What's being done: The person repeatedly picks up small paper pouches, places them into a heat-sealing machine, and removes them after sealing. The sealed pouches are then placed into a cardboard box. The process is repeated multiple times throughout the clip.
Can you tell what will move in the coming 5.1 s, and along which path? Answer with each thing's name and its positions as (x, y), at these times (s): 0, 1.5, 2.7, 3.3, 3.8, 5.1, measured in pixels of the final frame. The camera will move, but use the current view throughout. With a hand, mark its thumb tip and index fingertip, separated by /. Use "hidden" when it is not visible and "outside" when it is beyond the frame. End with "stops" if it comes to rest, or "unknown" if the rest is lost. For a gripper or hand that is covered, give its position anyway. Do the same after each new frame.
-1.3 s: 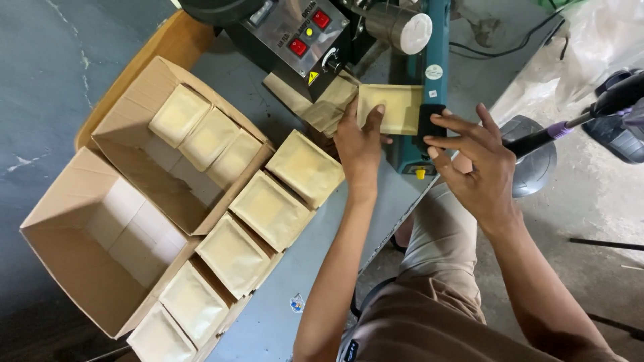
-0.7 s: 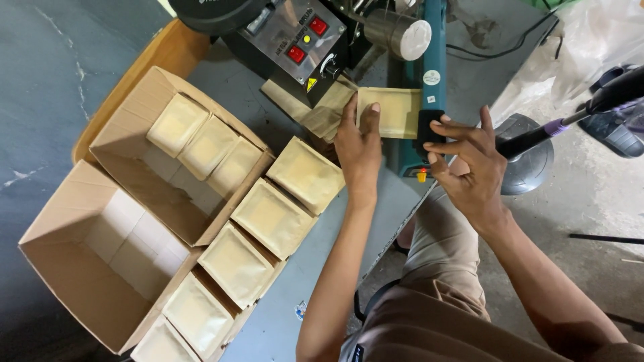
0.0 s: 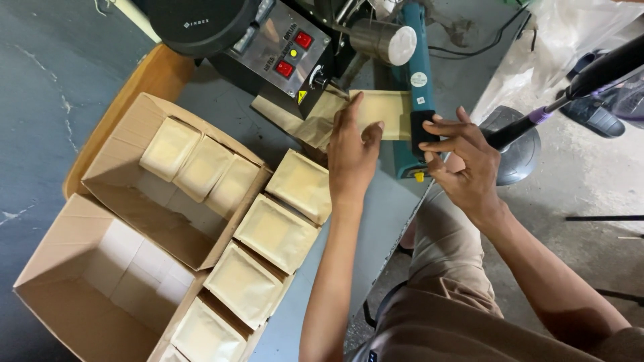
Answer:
teal heat sealer arm with black handle: (420, 82) (430, 72) (427, 67) (421, 83) stops
left hand: (379, 123)/(360, 92) (370, 138)/(377, 111) (375, 119)/(366, 106) (380, 117)/(352, 102) stops
right hand: (425, 148)/(422, 146) (438, 139)/(431, 134) (448, 131)/(439, 122) (430, 152)/(423, 149) (429, 156)/(424, 153) (431, 159)/(426, 150)

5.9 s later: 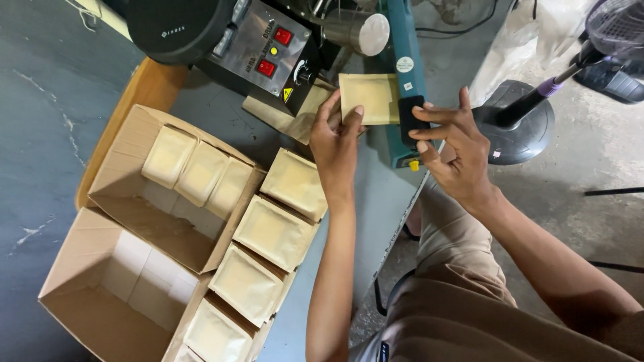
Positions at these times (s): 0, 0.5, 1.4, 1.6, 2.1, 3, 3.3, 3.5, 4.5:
tan paper pouch: (371, 99) (357, 122) (254, 251) (238, 265) (192, 265) (237, 269) (268, 260) (266, 262) (256, 249)
teal heat sealer arm with black handle: (406, 67) (415, 48) (410, 56) (410, 56) (410, 56) hidden hidden hidden hidden
left hand: (360, 108)/(343, 90) (337, 137)/(332, 124) (255, 290)/(275, 293) (244, 302)/(259, 300) (188, 291)/(202, 294) (212, 309)/(242, 311) (251, 284)/(265, 313) (257, 278)/(268, 304) (251, 285)/(240, 275)
right hand: (418, 140)/(412, 135) (435, 109)/(428, 103) (280, 216)/(294, 219) (237, 216)/(259, 220) (223, 231)/(227, 229) (253, 238)/(275, 229) (261, 237)/(272, 230) (259, 250)/(269, 230) (263, 222)/(280, 220)

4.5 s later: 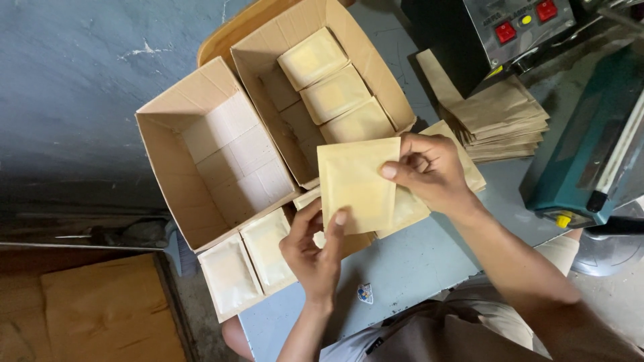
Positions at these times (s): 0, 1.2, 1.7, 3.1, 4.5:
tan paper pouch: (358, 186) (350, 187) (373, 196) (354, 190) (357, 209)
left hand: (341, 214)/(328, 199) (356, 213)/(344, 215) (366, 214)/(357, 215) (354, 208)/(361, 210) (335, 205)/(340, 223)
right hand: (379, 167)/(395, 175) (349, 198)/(366, 191) (382, 150)/(410, 170) (371, 160)/(417, 166) (362, 179)/(371, 181)

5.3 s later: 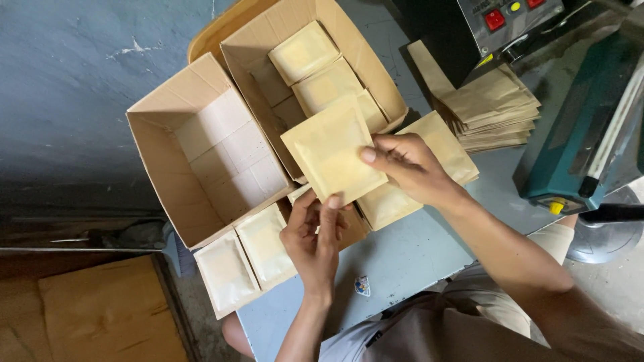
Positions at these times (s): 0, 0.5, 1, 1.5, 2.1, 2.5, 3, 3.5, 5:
tan paper pouch: (335, 152) (356, 208) (300, 178) (373, 109) (421, 149) (414, 159) (429, 146) (427, 149) (429, 153)
left hand: (337, 199)/(331, 186) (306, 206)/(325, 196) (273, 201)/(282, 197) (269, 195)/(263, 191) (205, 215)/(199, 211) (182, 238)/(178, 236) (313, 240)/(311, 226) (397, 212)/(380, 183) (346, 175)/(324, 153)
right hand: (367, 154)/(382, 176) (360, 166)/(349, 184) (350, 182)/(337, 137) (383, 115)/(417, 59) (438, 140)/(456, 100) (428, 148)/(441, 114) (442, 133)/(451, 102) (438, 137)/(449, 120) (354, 86)/(356, 72)

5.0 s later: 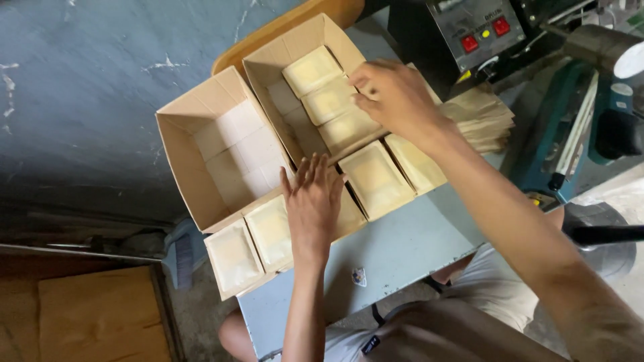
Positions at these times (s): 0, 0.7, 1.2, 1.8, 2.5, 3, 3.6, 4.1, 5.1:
tan paper pouch: (312, 70) (305, 76) (305, 76) (298, 63) (375, 164) (435, 156) (526, 150) (527, 139) (530, 134)
teal heat sealer arm with black handle: (621, 93) (621, 93) (621, 93) (621, 93) (621, 93) (621, 93) (621, 93) (601, 104) (581, 123)
left hand: (342, 176)/(324, 156) (338, 180)/(322, 161) (338, 182)/(319, 160) (325, 174)/(314, 153) (364, 177)/(361, 169) (422, 162)/(410, 157) (514, 144)/(496, 123) (516, 133)/(507, 113) (527, 127)/(503, 101)
right hand: (351, 99)/(353, 87) (325, 76)/(298, 74) (318, 80)/(306, 75) (307, 62)/(309, 50) (414, 159)/(416, 174) (483, 190)/(483, 195) (616, 148)/(635, 123) (598, 156)/(606, 135) (558, 179)/(563, 172)

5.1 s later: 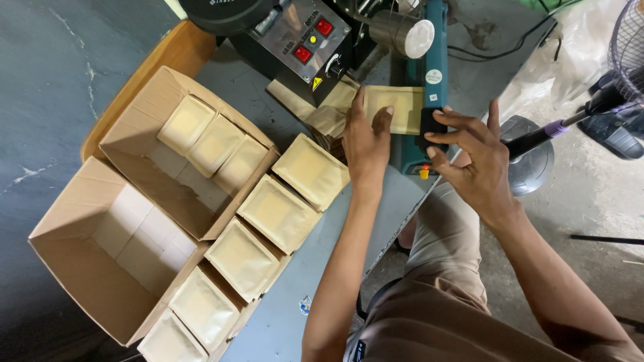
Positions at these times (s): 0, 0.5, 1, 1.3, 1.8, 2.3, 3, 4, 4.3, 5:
tan paper pouch: (393, 110) (395, 106) (397, 105) (399, 105) (400, 103) (400, 104) (406, 108) (390, 105) (403, 113) (401, 106)
teal heat sealer arm with black handle: (435, 79) (435, 78) (437, 76) (438, 75) (442, 71) (444, 72) (462, 53) (451, 61) (450, 61) (442, 75)
left hand: (387, 105)/(360, 85) (387, 109)/(372, 87) (382, 112)/(376, 92) (389, 119)/(375, 92) (387, 133)/(383, 84) (385, 128)/(390, 87) (390, 117)/(388, 101) (377, 109)/(356, 93) (392, 114)/(375, 95) (395, 109)/(367, 90)
right hand: (428, 146)/(428, 138) (428, 139)/(427, 134) (429, 140)/(428, 134) (433, 137)/(431, 131) (436, 144)/(437, 126) (438, 146)/(438, 126) (471, 110)/(464, 99) (457, 119)/(455, 108) (457, 117)/(454, 108) (444, 133)/(439, 125)

